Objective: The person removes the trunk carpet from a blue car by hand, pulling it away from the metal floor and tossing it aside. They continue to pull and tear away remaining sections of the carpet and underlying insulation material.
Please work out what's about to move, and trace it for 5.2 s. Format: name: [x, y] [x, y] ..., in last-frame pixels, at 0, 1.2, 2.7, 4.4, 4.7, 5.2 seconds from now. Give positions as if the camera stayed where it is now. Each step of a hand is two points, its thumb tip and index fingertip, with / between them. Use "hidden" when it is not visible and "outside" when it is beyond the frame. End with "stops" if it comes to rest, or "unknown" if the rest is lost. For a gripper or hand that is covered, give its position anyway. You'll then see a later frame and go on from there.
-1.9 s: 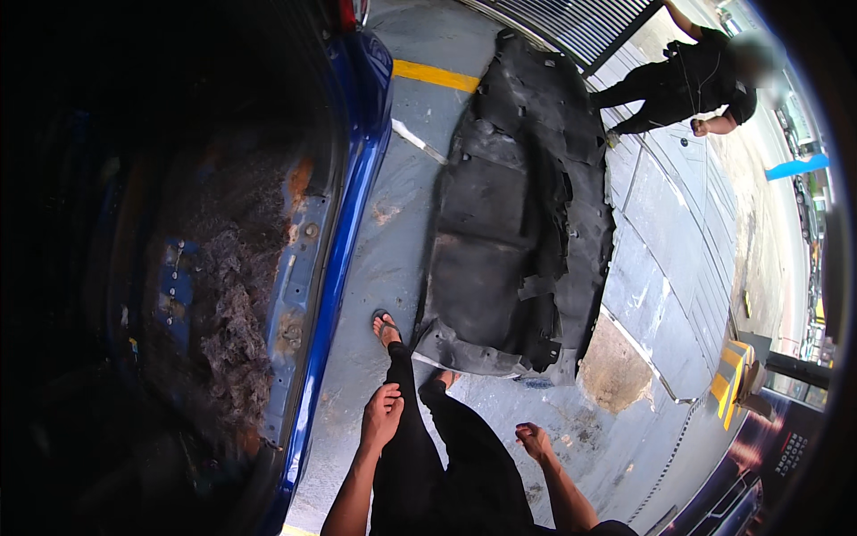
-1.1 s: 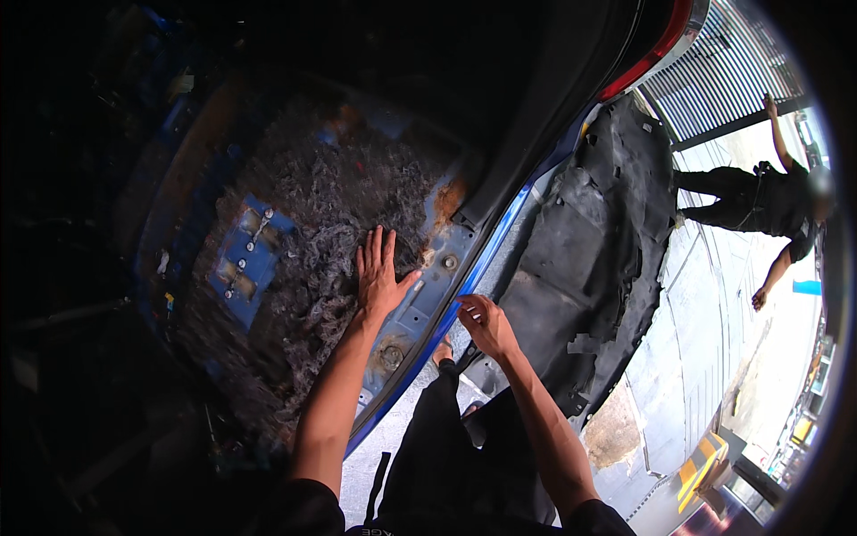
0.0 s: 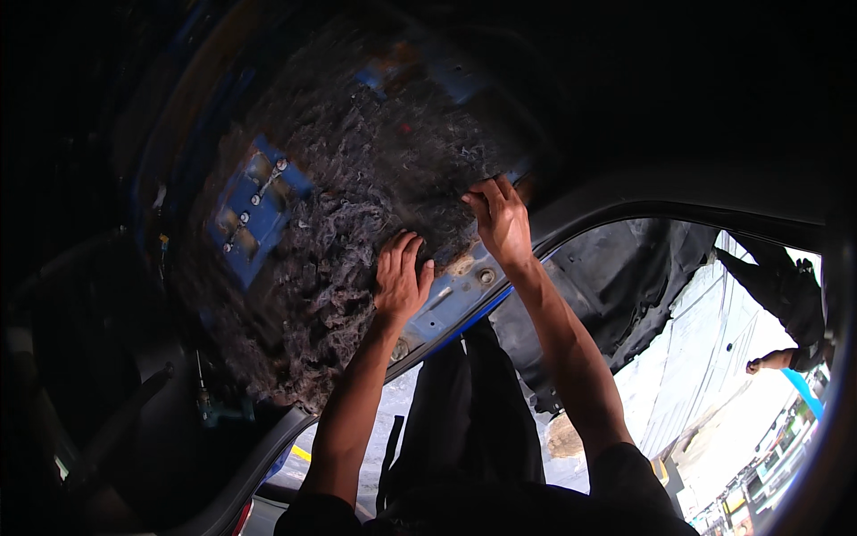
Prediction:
left hand: [430, 260]/[419, 235] [434, 263]/[424, 238] [446, 269]/[435, 244] [443, 270]/[439, 256] [440, 271]/[435, 261] [434, 265]/[429, 257]
right hand: [465, 203]/[470, 193] [445, 232]/[447, 227] [452, 223]/[452, 217] [447, 200]/[428, 191] [462, 213]/[440, 191] [445, 155]/[444, 146]

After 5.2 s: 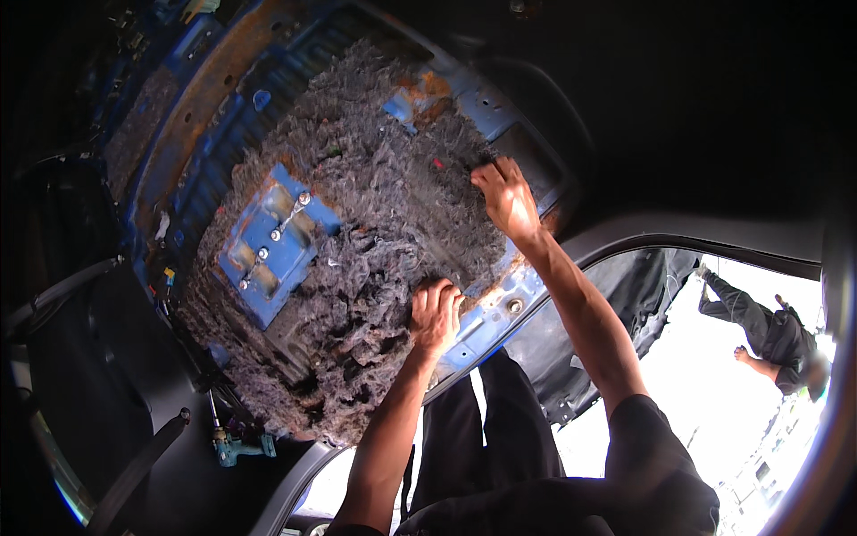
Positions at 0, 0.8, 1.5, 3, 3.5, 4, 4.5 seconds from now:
gray fibrous insulation padding: [368, 295] [370, 296] [368, 297] [368, 295] [369, 295] [367, 298] [386, 295]
left hand: [460, 297]/[455, 289] [463, 296]/[458, 287] [463, 296]/[458, 286] [459, 295]/[455, 287] [458, 295]/[454, 283] [456, 296]/[452, 288] [431, 301]/[431, 296]
right hand: [472, 191]/[471, 181] [458, 177]/[459, 157] [481, 167]/[489, 148] [507, 205]/[506, 192] [498, 210]/[502, 189] [478, 280]/[475, 264] [428, 264]/[425, 236]

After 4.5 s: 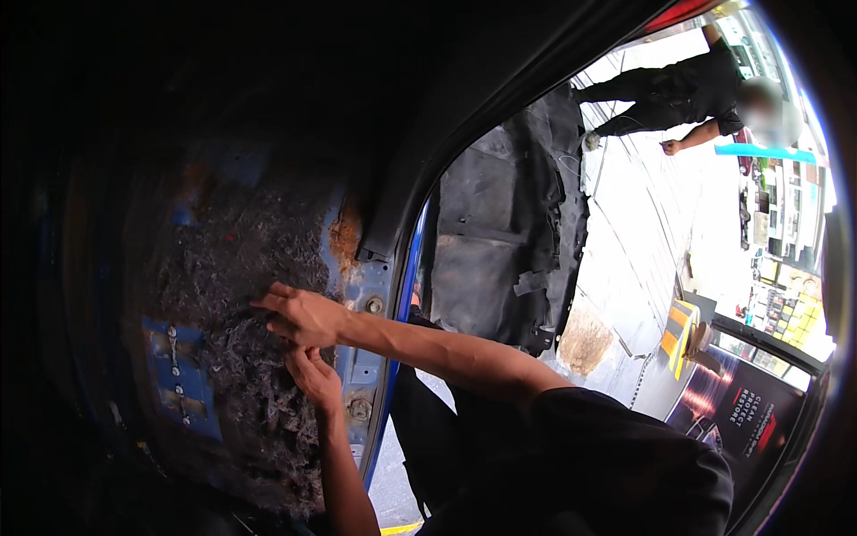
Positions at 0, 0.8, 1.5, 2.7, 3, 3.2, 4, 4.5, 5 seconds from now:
gray fibrous insulation padding: [265, 368] [262, 321] [254, 332] [245, 348] [245, 348] [251, 353] [259, 305] [256, 308] [246, 324]
left hand: [310, 346]/[307, 342] [319, 343]/[312, 342] [315, 373]/[307, 354] [301, 389]/[295, 374] [298, 396]/[292, 384] [304, 406]/[301, 385] [254, 408]/[249, 389] [297, 414]/[284, 378] [299, 408]/[282, 381]
right hand: [273, 325]/[259, 303] [347, 337]/[337, 325] [328, 360]/[319, 350] [325, 378]/[312, 365] [316, 379]/[311, 373] [316, 405]/[314, 400] [319, 400]/[310, 381] [325, 390]/[319, 380] [317, 393]/[311, 382]

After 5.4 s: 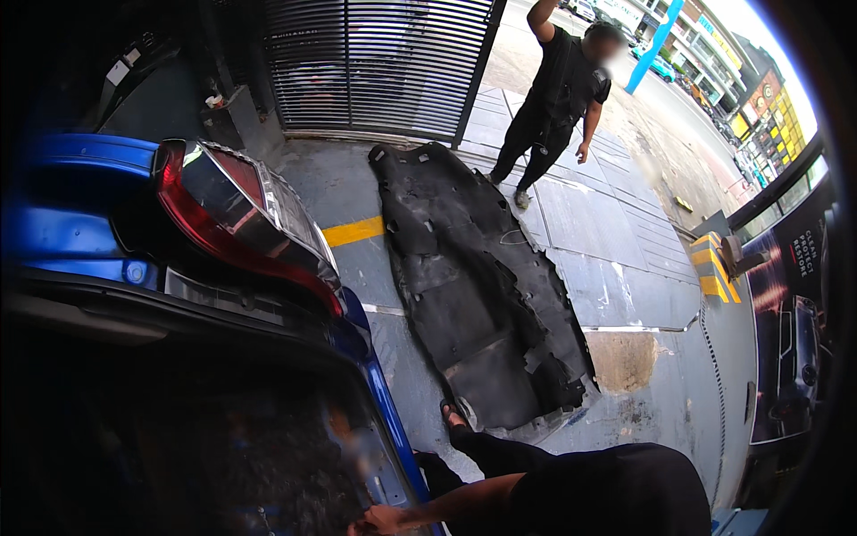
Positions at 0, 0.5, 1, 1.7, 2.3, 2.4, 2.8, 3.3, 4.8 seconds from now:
gray fibrous insulation padding: [315, 502] [319, 499] [322, 506] [341, 528] [341, 511] [341, 512] [363, 528] outside outside
left hand: [371, 526]/[360, 517] [367, 512]/[361, 511] [349, 522]/[345, 523] [341, 521]/[322, 520] [337, 512]/[301, 518] [336, 509]/[298, 518] [350, 514]/[329, 513] outside [378, 526]/[346, 526]
right hand: [368, 530]/[362, 525] [379, 507]/[370, 505] [456, 432]/[456, 434] [468, 384]/[472, 381] [383, 414]/[384, 402] [393, 444]/[393, 433] [396, 498]/[395, 492] [347, 495]/[313, 487] [375, 520]/[345, 518]

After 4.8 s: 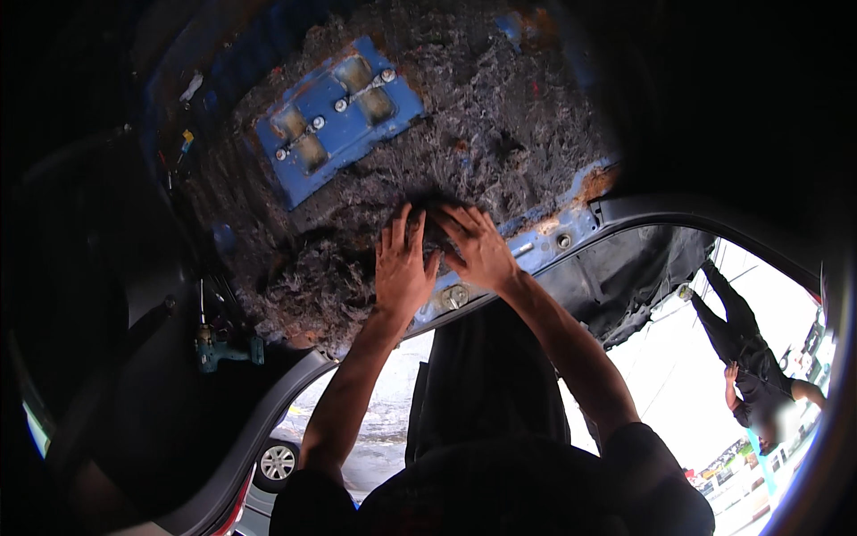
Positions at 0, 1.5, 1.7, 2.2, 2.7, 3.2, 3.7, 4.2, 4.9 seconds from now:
gray fibrous insulation padding: [351, 261] [348, 267] [341, 284] [345, 287] [335, 291] [341, 288] [333, 285] stops
left hand: [435, 260]/[419, 217] [383, 234]/[363, 185] [411, 229]/[393, 172] [380, 218]/[376, 199] [321, 259]/[308, 247] [329, 256]/[307, 223] [386, 202]/[360, 170] [361, 177]/[356, 176] [352, 209]/[351, 198]
right hand: [447, 254]/[436, 213] [357, 270]/[367, 235] [343, 281]/[350, 243] [380, 269]/[398, 242] [374, 263]/[382, 228] [401, 193]/[391, 178] [400, 195]/[385, 162] [407, 154]/[410, 129] [406, 198]/[404, 188]

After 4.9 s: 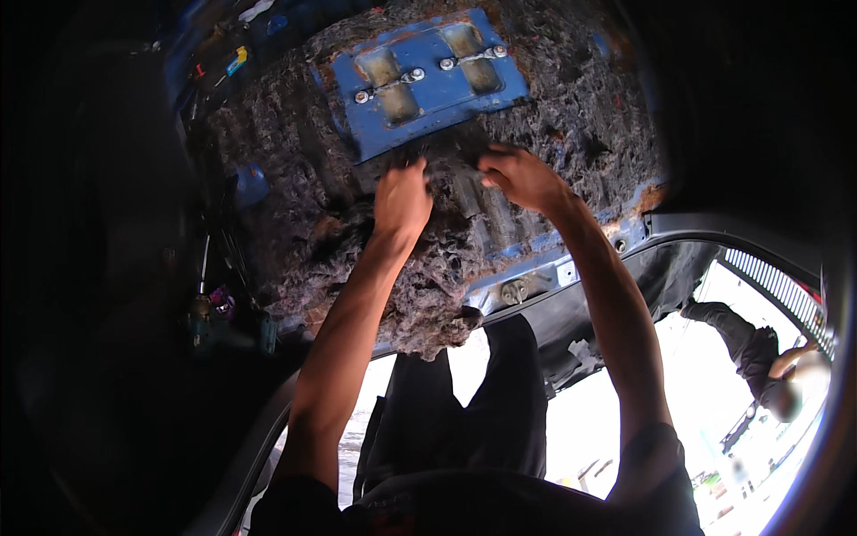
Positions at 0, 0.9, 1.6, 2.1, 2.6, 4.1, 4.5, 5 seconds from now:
gray fibrous insulation padding: [388, 261] [378, 265] [373, 268] [368, 279] [367, 282] [366, 281] [366, 280] [373, 278]
left hand: [421, 181]/[421, 169] [432, 230]/[435, 218] [434, 210]/[429, 179] [425, 252]/[421, 247] [425, 268]/[419, 256] [443, 303]/[439, 279] [411, 305]/[409, 298] [449, 335]/[449, 276]
right hand: [485, 179]/[484, 168] [487, 220]/[484, 205] [489, 244]/[480, 232] [475, 283]/[469, 271] [462, 246]/[439, 218] [470, 278]/[466, 257] [472, 292]/[467, 286] [460, 295]/[455, 283]

